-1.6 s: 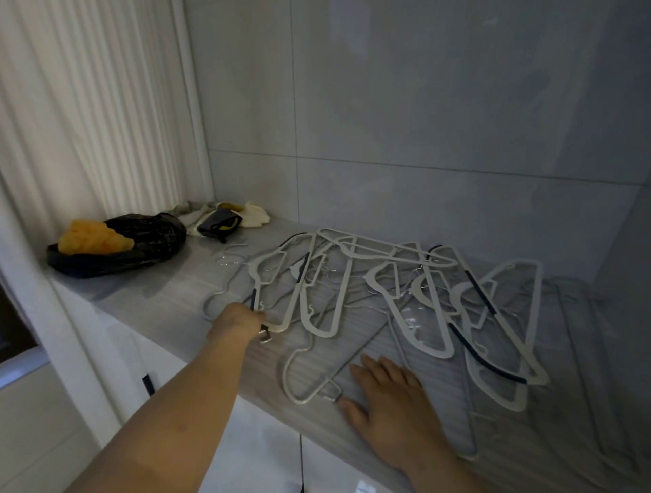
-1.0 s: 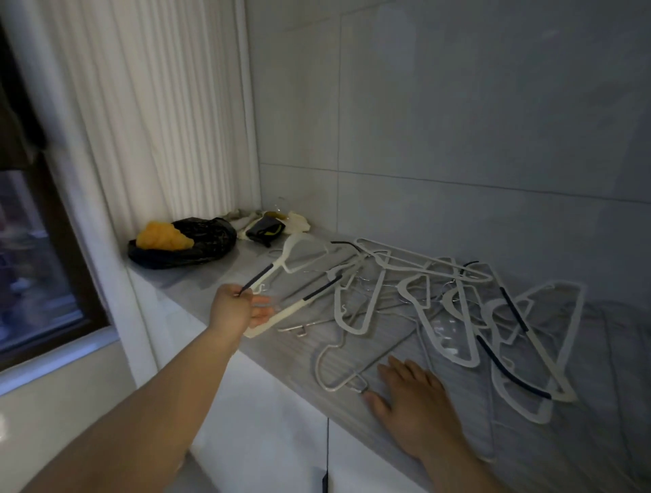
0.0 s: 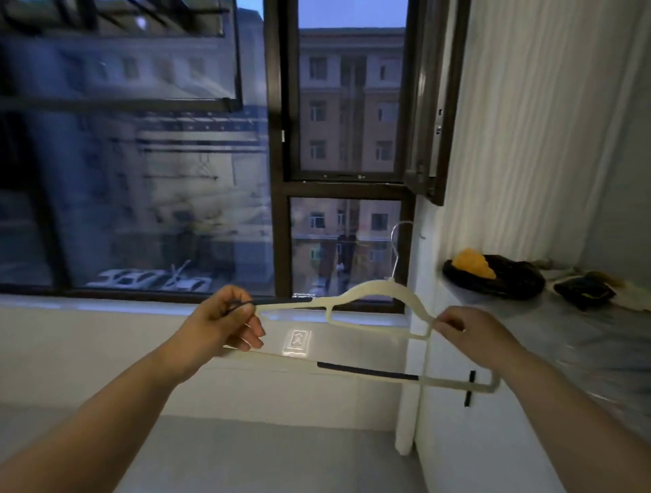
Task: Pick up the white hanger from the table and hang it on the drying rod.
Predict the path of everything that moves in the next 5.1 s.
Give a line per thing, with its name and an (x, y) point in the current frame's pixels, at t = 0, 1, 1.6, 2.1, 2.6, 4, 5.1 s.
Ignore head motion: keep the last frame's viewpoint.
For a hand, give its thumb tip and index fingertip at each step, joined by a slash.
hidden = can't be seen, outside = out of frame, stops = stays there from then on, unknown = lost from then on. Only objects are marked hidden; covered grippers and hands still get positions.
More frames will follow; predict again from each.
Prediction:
white hanger with black grip strips: (368, 330) outside outside outside outside hidden hidden
left hand: (252, 304)/(253, 311) outside outside outside outside outside (625, 462)/(644, 480)
right hand: (430, 320)/(434, 334) outside outside outside outside (116, 364)/(136, 360) outside

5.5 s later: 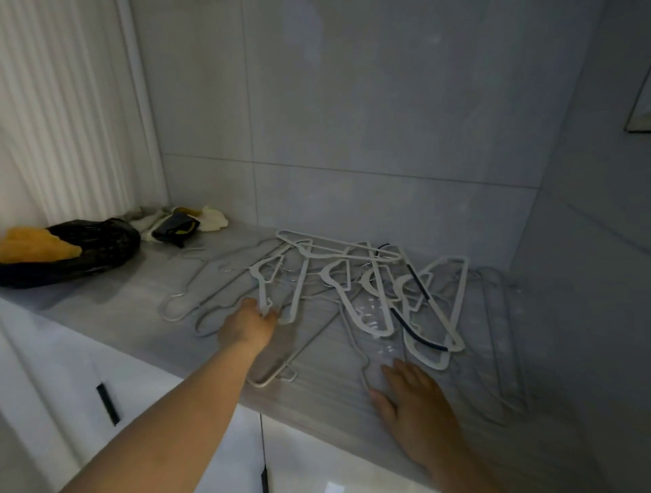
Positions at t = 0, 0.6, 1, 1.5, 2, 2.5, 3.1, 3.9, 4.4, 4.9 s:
white plastic hanger: (284, 283) (273, 278) (229, 293) (161, 356) (156, 405) (129, 371) (85, 336) hidden hidden hidden
left hand: (275, 308)/(254, 306) (244, 306)/(254, 302) (194, 315)/(193, 312) (17, 420)/(50, 388) outside/(16, 475) outside outside unknown
right hand: (376, 362)/(377, 397) (363, 399)/(373, 424) (357, 384)/(373, 355) (364, 388)/(366, 372) (329, 376)/(323, 346) (260, 328)/(260, 300) (249, 289)/(252, 260) unknown

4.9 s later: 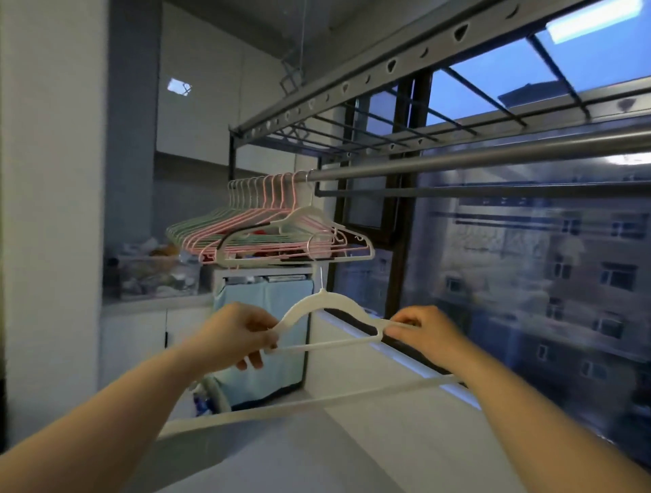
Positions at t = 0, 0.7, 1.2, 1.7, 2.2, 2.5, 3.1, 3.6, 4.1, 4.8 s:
white plastic hanger: (322, 350) (314, 232) (317, 236) (322, 241) (312, 239) stops
left hand: (280, 332)/(285, 336) (294, 217)/(295, 217) (300, 225)/(301, 222) (305, 228)/(308, 224) (324, 232)/(331, 221) (390, 327)/(391, 333) unknown
right hand: (381, 328)/(382, 330) (374, 178)/(370, 157) (388, 178)/(380, 154) (388, 177)/(379, 151) (402, 233)/(395, 212) (475, 307)/(484, 300) unknown

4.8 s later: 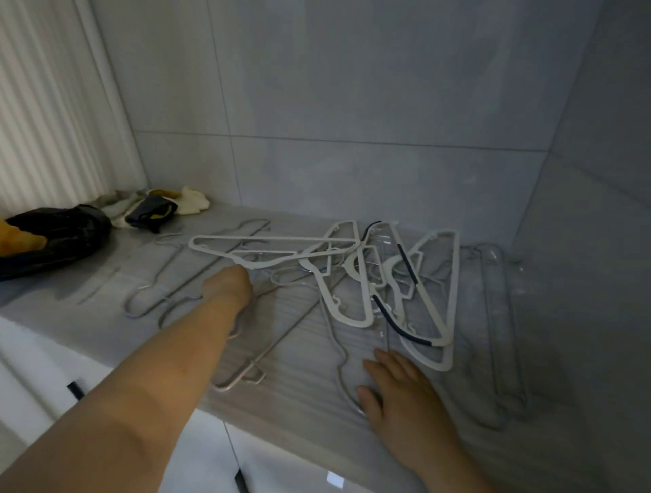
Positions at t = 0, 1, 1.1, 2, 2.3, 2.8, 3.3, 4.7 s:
white plastic hanger: (270, 251) (196, 310) (165, 362) hidden hidden hidden hidden hidden
left hand: (244, 278)/(237, 281) (32, 214)/(40, 226) outside unknown
right hand: (354, 401)/(357, 410) (248, 326)/(233, 323) (223, 296)/(198, 261) unknown

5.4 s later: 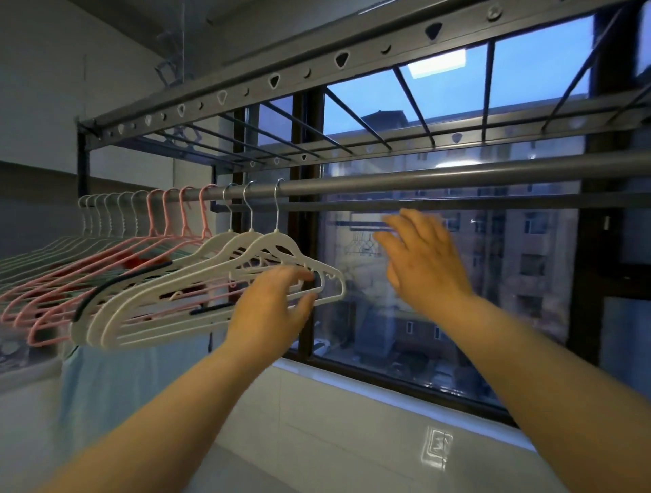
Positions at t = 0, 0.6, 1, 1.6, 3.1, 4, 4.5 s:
left hand: (316, 287)/(316, 262) outside unknown
right hand: (399, 284)/(386, 249) outside unknown

